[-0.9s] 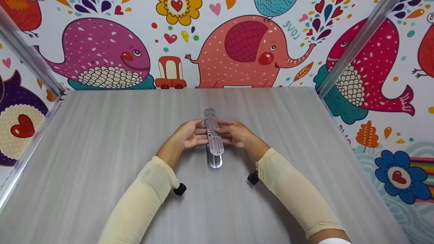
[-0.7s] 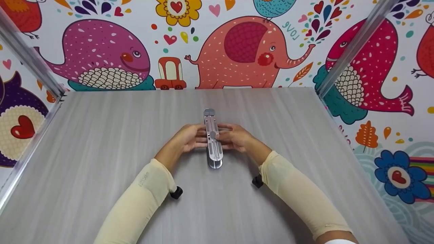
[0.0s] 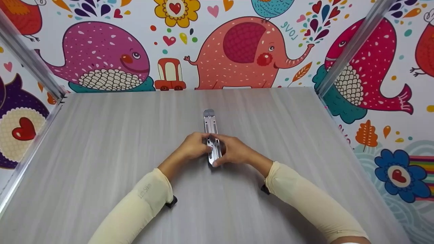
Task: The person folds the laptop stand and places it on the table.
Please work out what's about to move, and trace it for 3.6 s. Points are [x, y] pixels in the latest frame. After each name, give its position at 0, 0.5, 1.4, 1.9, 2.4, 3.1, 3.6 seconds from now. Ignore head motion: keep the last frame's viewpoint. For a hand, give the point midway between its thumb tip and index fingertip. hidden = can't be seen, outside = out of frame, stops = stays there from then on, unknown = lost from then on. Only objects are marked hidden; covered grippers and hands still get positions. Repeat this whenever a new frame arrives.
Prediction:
silver folding laptop stand: [212, 138] [212, 138] [213, 138] [212, 129] stops
left hand: [212, 147] [216, 158] [216, 161] [216, 151] stops
right hand: [211, 152] [214, 158] [216, 159] [216, 150] stops

